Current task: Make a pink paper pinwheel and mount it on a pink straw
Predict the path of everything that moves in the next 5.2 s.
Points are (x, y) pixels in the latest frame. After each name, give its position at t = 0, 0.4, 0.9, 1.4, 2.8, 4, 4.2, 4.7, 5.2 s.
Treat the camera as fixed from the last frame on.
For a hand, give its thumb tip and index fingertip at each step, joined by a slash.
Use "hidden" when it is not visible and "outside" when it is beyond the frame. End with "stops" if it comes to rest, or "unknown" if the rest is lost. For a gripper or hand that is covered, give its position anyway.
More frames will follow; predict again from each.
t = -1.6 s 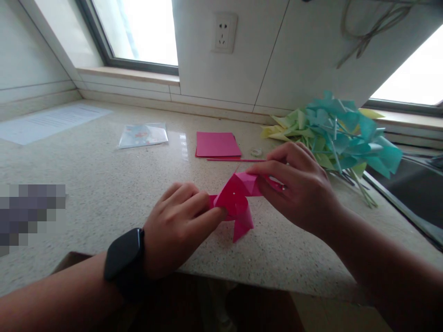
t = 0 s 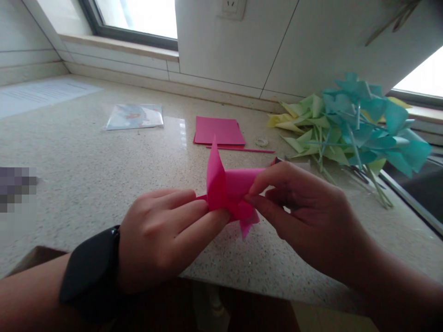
pink paper pinwheel: (230, 196) (230, 199) (230, 200) (231, 203) (229, 204) (234, 196) (236, 198) (241, 199) (250, 214)
left hand: (218, 226)/(226, 219) (218, 221)/(222, 218) (219, 222)/(222, 219) (220, 223)/(222, 221) (222, 220)/(218, 216) (227, 220)/(234, 213) (229, 224)/(229, 216) (230, 230)/(235, 214) (234, 245)/(243, 220)
right hand: (255, 197)/(256, 202) (255, 204)/(256, 210) (253, 205)/(256, 209) (256, 205)/(257, 209) (237, 239)/(248, 212) (249, 208)/(284, 172) (251, 211)/(287, 170) (253, 204)/(279, 160) (252, 214)/(285, 159)

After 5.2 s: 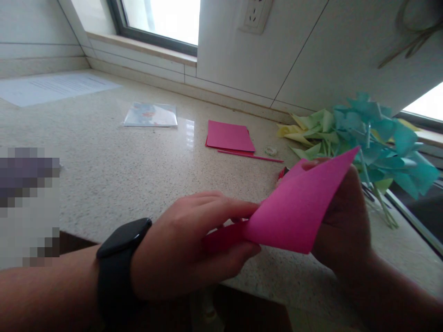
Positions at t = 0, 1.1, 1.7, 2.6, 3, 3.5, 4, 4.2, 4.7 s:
pink paper pinwheel: (270, 219) (271, 220) (269, 224) (257, 228) (250, 232) stops
left hand: (253, 247)/(262, 225) (248, 250)/(268, 219) (247, 258)/(277, 221) (258, 227)/(258, 229) (260, 238)/(264, 234) (258, 233)/(253, 236) (256, 234)/(248, 238) (258, 237)/(250, 241) (255, 241)/(248, 239)

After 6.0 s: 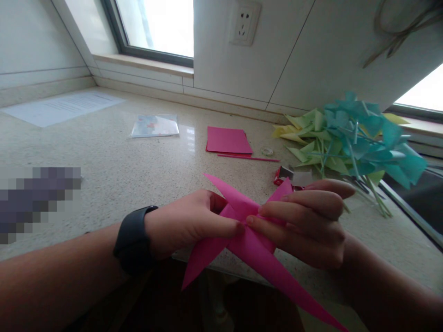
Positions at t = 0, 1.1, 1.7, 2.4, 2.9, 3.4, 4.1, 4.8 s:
pink paper pinwheel: (244, 224) (236, 204) (239, 204) (233, 200) (231, 201) (227, 195) stops
pink straw: (248, 158) (248, 158) (248, 158) (248, 158) (248, 158) (262, 154) (329, 139) (317, 153)
left hand: (245, 238)/(249, 233) (242, 210)/(239, 208) (245, 212)/(245, 206) (238, 204)/(238, 203) (238, 205)/(235, 205) (236, 200)/(232, 198) (234, 196)/(231, 197) (237, 196)/(234, 197)
right hand: (261, 225)/(253, 225) (240, 209)/(234, 205) (243, 209)/(237, 207) (258, 200)/(248, 191) (263, 167)/(253, 155) (262, 157)/(258, 156) (322, 142)/(323, 138) (305, 159)/(308, 156)

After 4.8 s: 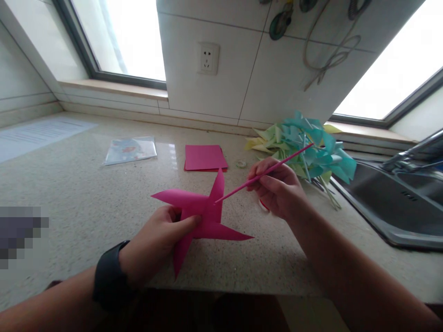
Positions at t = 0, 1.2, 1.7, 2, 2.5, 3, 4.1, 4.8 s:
pink straw: (264, 173) (260, 182) (257, 183) (252, 175) (249, 175) (253, 174) (233, 209) (225, 216)
right hand: (258, 178)/(260, 175) (256, 185)/(259, 181) (256, 185)/(256, 181) (252, 174)/(256, 152) (244, 181)/(243, 173) (252, 173)/(251, 172) (232, 210)/(220, 206) (226, 217)/(217, 215)

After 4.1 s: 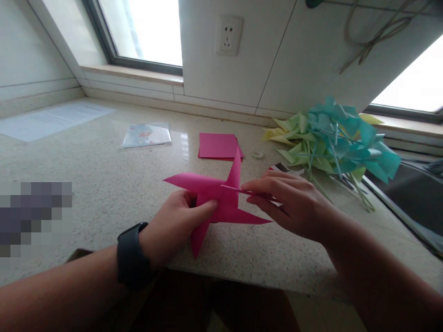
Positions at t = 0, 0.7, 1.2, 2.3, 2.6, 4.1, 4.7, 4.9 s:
pink straw: (262, 195) (253, 201) (251, 202) stops
left hand: (224, 201)/(224, 204) (226, 201)/(224, 205) (225, 201)/(224, 206) (225, 212)/(221, 205) (221, 217)/(223, 208) (228, 211)/(226, 204) (228, 212)/(226, 203) (224, 208)/(224, 200)
right hand: (253, 199)/(241, 192) (247, 205)/(238, 202) (238, 201)/(236, 203) (238, 212)/(238, 213) (238, 217)/(239, 216) (237, 207)/(236, 206) stops

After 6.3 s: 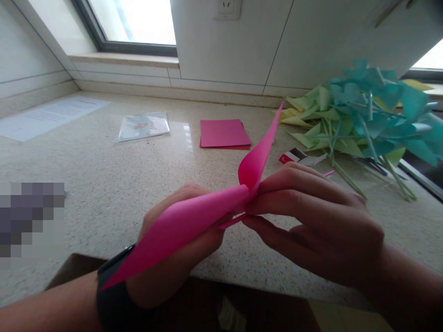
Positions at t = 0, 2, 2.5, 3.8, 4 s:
pink paper pinwheel: (233, 203) (244, 208) (225, 200) (229, 196) (233, 200)
left hand: (222, 224)/(228, 203) (225, 237)/(229, 218) (231, 211)/(233, 192) (242, 208)/(236, 206) (238, 205)/(240, 204)
right hand: (248, 216)/(250, 217) (250, 219)/(252, 221) (242, 213)/(267, 184) (247, 207)/(251, 167) (258, 201)/(256, 171)

